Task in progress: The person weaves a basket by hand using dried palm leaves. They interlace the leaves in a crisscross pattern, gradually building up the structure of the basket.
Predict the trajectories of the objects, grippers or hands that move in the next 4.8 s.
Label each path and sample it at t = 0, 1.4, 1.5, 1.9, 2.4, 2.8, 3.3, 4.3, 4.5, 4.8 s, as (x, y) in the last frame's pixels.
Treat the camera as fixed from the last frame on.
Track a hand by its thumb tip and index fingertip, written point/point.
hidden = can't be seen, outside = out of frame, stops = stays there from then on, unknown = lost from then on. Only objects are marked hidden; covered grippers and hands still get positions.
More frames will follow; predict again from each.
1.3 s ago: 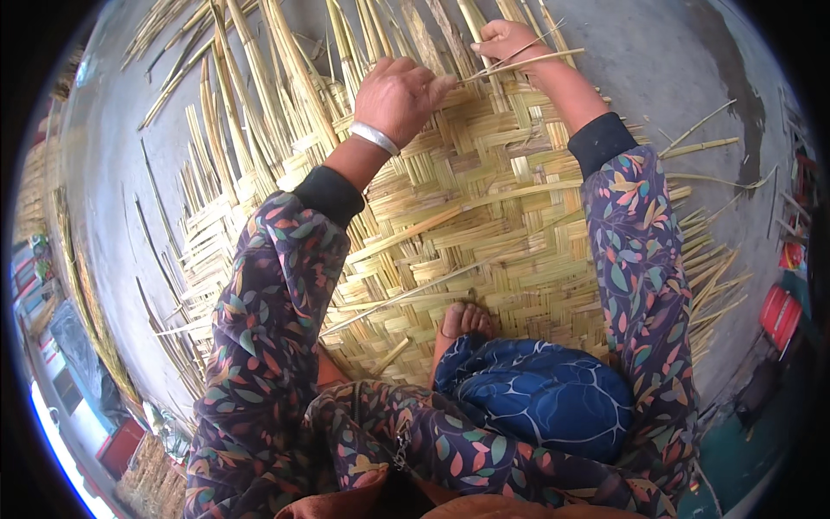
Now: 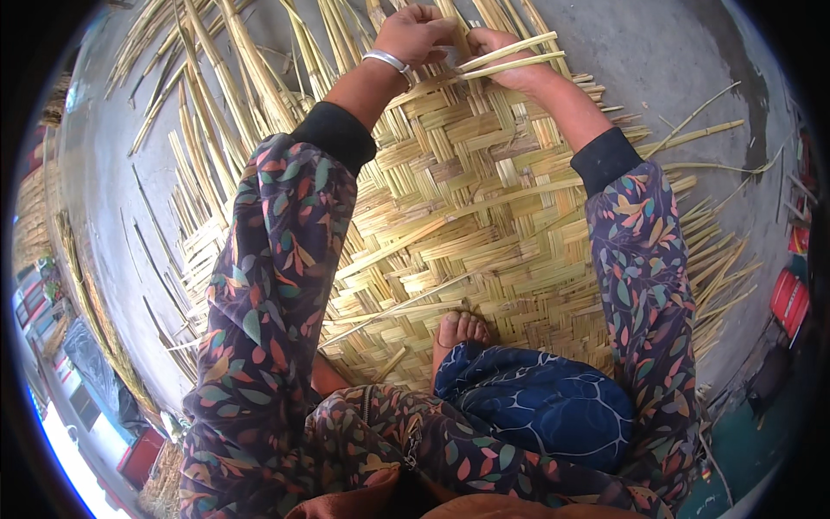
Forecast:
short pair of dried palm leaf strips: (493, 61) (485, 68) (477, 69) (420, 40) (397, 41) (397, 41) (400, 42) (396, 46) stops
left hand: (448, 24)/(447, 25) (449, 77)/(433, 74) (438, 90)/(426, 87) (413, 77)/(403, 73) (403, 70)/(399, 79) stops
right hand: (458, 65)/(461, 58) (469, 70)/(459, 57) (465, 69)/(455, 63) (441, 57)/(439, 51) (422, 49)/(426, 42) (431, 46)/(433, 32) (436, 45)/(437, 32) (433, 42)/(440, 34) (423, 48)/(426, 42) (416, 52)/(421, 49)

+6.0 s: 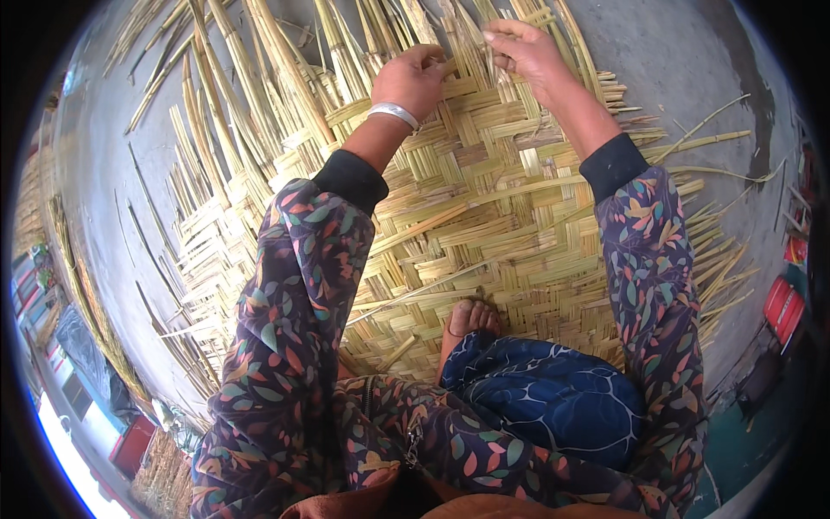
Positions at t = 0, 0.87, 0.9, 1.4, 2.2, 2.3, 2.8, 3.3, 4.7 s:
short pair of dried palm leaf strips: (477, 54) (500, 66) (500, 65) (531, 60) (525, 69) (523, 70) (526, 75) (544, 83) hidden
long bunch of dried palm leaf strips: (493, 196) (493, 196) (493, 196) (493, 196) (493, 196) (493, 196) (493, 196) (493, 196) (474, 197)
left hand: (441, 66)/(440, 54) (433, 104)/(431, 86) (437, 98)/(436, 82) (514, 66)/(502, 61) (498, 44)/(489, 43) (500, 45)/(490, 46) (503, 74)/(499, 58) (514, 105)/(510, 83) (375, 249)/(370, 241)
right hand: (488, 37)/(483, 30) (514, 54)/(514, 49) (518, 54)/(516, 49) (559, 48)/(549, 39) (539, 2)/(520, 10) (539, 3)/(519, 9) (532, 21)/(522, 11) (569, 49)/(575, 24) (480, 256)/(471, 248)

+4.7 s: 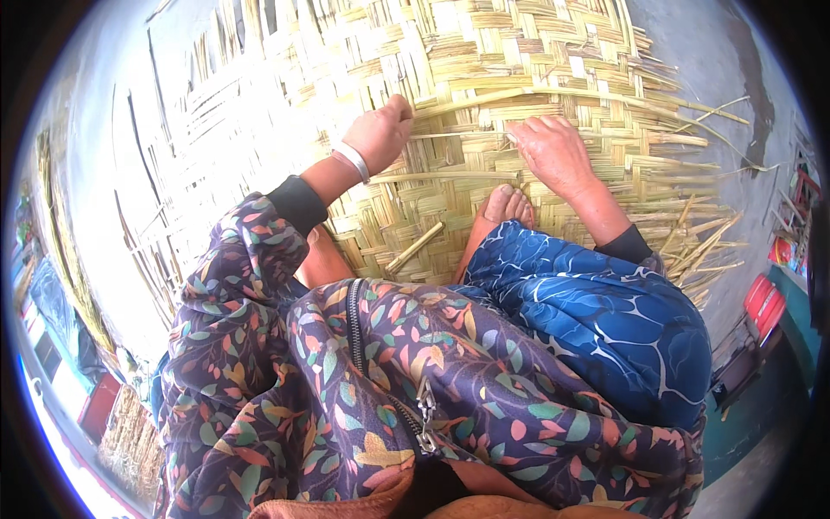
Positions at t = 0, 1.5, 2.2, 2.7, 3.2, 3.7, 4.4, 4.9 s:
long bunch of dried palm leaf strips: (519, 92) (561, 104) (536, 127) (533, 123) (544, 124) (561, 111) outside outside
left hand: (412, 125)/(405, 120) (499, 138)/(488, 136) (483, 144)/(478, 151) (479, 149)/(476, 155) (470, 166)/(463, 171) (484, 171)/(484, 166) outside outside
right hand: (524, 143)/(517, 133) (543, 105)/(531, 104) (552, 114)/(547, 121) (571, 106)/(559, 113) (579, 103)/(570, 106) (596, 89)/(581, 85) outside outside

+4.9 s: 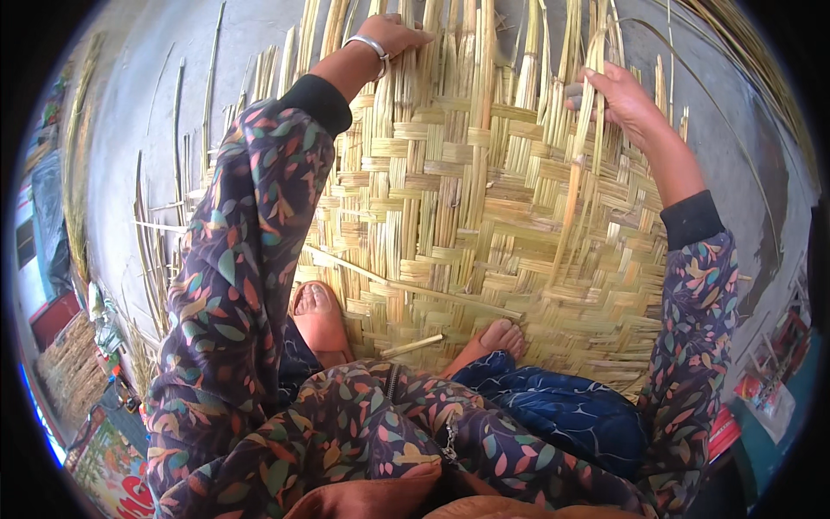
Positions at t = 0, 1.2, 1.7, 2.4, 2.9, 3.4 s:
long bunch of dried palm leaf strips: (589, 114) (589, 105) (570, 99) (549, 95) (531, 95) (539, 91)
left hand: (433, 41)/(407, 37) (455, 50)/(437, 45) (446, 54)/(437, 51) (463, 45)/(439, 43) (451, 39)/(444, 40) (418, 4)/(462, 24)
right hand: (586, 69)/(580, 74) (588, 49)/(579, 54) (570, 40)/(560, 48) (538, 46)/(530, 57) (518, 47)/(510, 58) (518, 46)/(511, 55)

